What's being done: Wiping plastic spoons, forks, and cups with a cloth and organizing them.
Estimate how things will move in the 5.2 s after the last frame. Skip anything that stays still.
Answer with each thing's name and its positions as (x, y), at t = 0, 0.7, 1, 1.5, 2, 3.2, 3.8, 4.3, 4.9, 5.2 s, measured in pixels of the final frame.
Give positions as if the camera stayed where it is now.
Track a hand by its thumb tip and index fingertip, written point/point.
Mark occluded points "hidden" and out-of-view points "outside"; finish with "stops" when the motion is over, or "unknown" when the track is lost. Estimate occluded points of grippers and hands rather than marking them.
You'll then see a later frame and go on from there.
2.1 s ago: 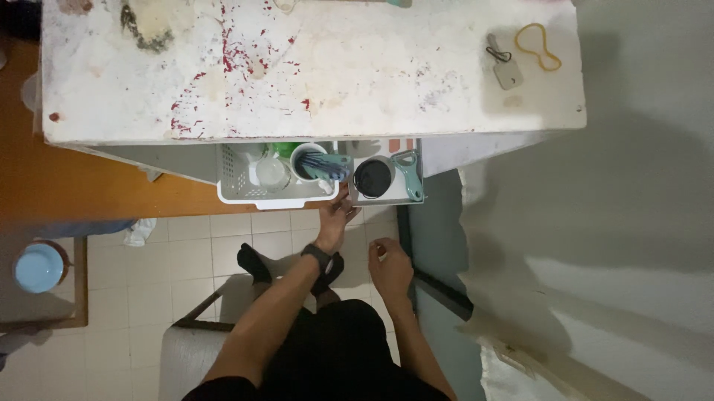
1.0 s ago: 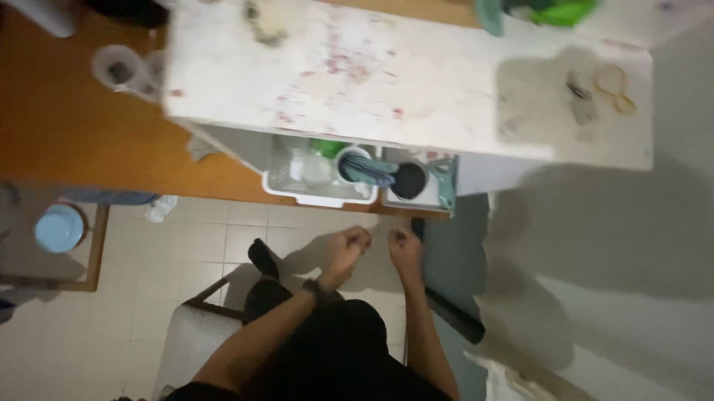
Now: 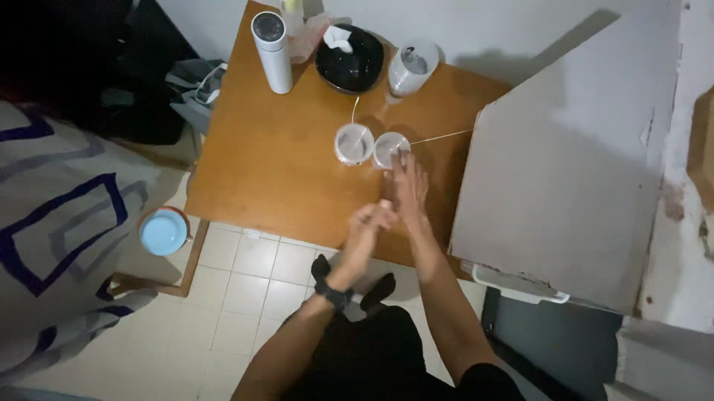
clear plastic cup with black print: (392, 150) (404, 141) (380, 185) (329, 214) (385, 259) (463, 312) (494, 333) (477, 329) (480, 341) (481, 346)
small grey-white cloth: (398, 204) (398, 204) (395, 203) (389, 200) (402, 243) hidden (498, 316) (484, 312) (499, 334) (501, 341)
left hand: (392, 210)/(395, 218) (366, 161)/(378, 164) (354, 177)/(367, 181) (332, 207)/(318, 198) (393, 239)/(382, 222) (473, 296)/(453, 271) (506, 323)/(473, 278) (481, 311)/(464, 271) (496, 353)/(487, 307) (498, 356)/(489, 309)
right hand: (386, 175)/(392, 157) (394, 163)/(397, 164) (381, 209)/(382, 208) (375, 209)/(378, 197) (400, 263)/(399, 246) (485, 337)/(487, 319) (499, 332)/(509, 309) (493, 331)/(507, 309) (513, 350)/(511, 341) (518, 359)/(515, 345)

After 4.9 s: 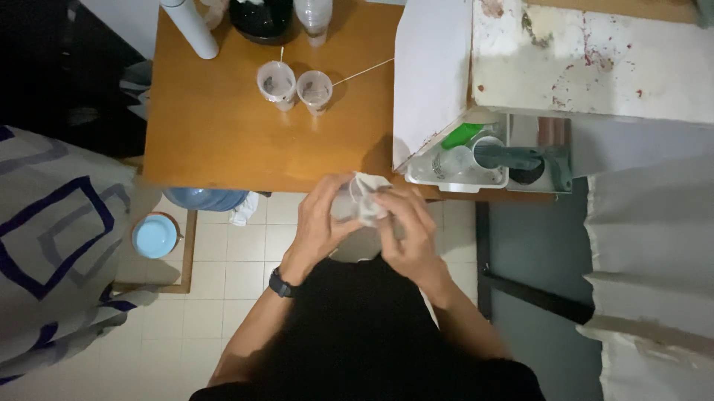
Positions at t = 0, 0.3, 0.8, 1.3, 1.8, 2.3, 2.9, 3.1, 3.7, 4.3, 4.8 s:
clear plastic cup with black print: (349, 205) (345, 205) (333, 199) (340, 208) (331, 198) (342, 201) (321, 179) (340, 185) (324, 186) (342, 189) (348, 191)
small grey-white cloth: (367, 196) (357, 193) (344, 208) (349, 188) (352, 202) (371, 195) (364, 201) (356, 203) (333, 208) (338, 192) (340, 197)
left hand: (375, 219)/(357, 179) (372, 218)/(354, 176) (322, 175)/(337, 165) (345, 177)/(351, 171) (313, 161)/(329, 162) (327, 177)/(331, 156) (285, 156)/(324, 156) (312, 162)/(332, 166) (298, 163)/(301, 146) (324, 177)/(316, 157) (348, 182)/(320, 152)
right hand: (379, 206)/(369, 194) (372, 204)/(359, 187) (361, 225)/(353, 212) (362, 214)/(347, 198) (363, 213)/(352, 197) (375, 202)/(372, 184) (381, 210)/(385, 196) (352, 211)/(343, 200) (347, 243)/(347, 200) (350, 256)/(344, 188) (348, 242)/(336, 196)

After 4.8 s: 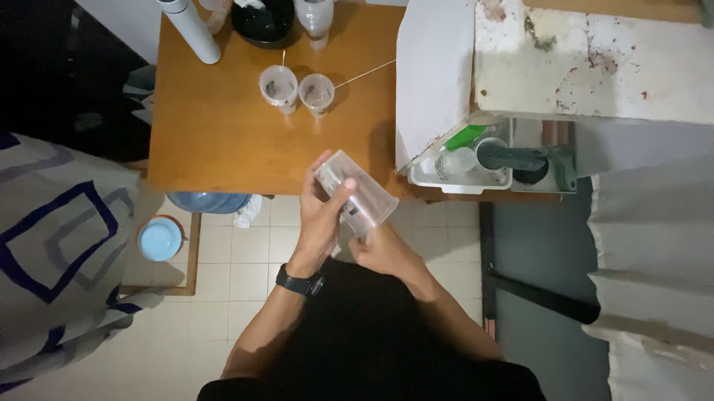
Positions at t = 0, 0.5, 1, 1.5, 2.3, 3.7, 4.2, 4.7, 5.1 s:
clear plastic cup with black print: (356, 193) (351, 192) (362, 185) (362, 190) (360, 186) (335, 185) (326, 188) (331, 194) (360, 198)
small grey-white cloth: (348, 198) (341, 195) (362, 185) (350, 184) (361, 188) (374, 194) (335, 205) (354, 188) (387, 169)
left hand: (356, 183)/(329, 154) (338, 188)/(325, 148) (332, 181)/(329, 156) (344, 190)/(334, 161) (336, 185)/(320, 159) (323, 179)/(303, 151) (329, 176)/(310, 150) (341, 181)/(325, 162) (380, 212)/(362, 175)
right hand: (356, 244)/(345, 198) (340, 252)/(346, 196) (364, 229)/(366, 176) (354, 237)/(359, 181) (355, 228)/(363, 190) (381, 214)/(376, 185) (357, 220)/(336, 194) (359, 212)/(351, 181) (392, 176)/(377, 155)

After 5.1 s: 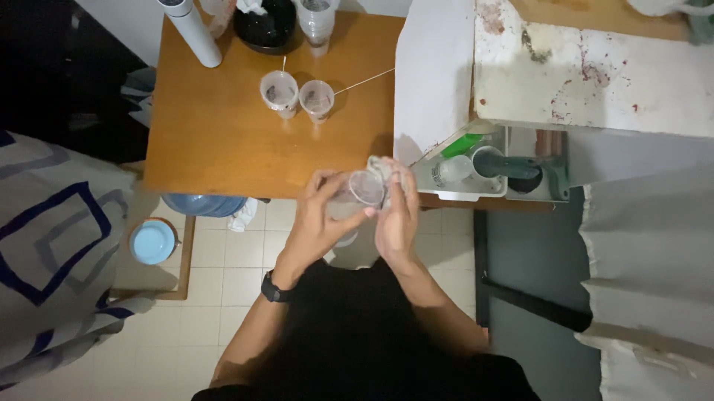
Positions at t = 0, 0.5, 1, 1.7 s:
clear plastic cup with black print: (355, 200) (340, 209) (339, 196) (338, 204)
small grey-white cloth: (382, 173) (354, 180) (344, 189) (330, 201)
left hand: (374, 215)/(357, 178) (340, 186)/(338, 175) (334, 178)/(338, 172) (319, 173)/(345, 185)
right hand: (386, 179)/(372, 158) (362, 207)/(350, 191) (344, 214)/(362, 168) (345, 226)/(333, 209)

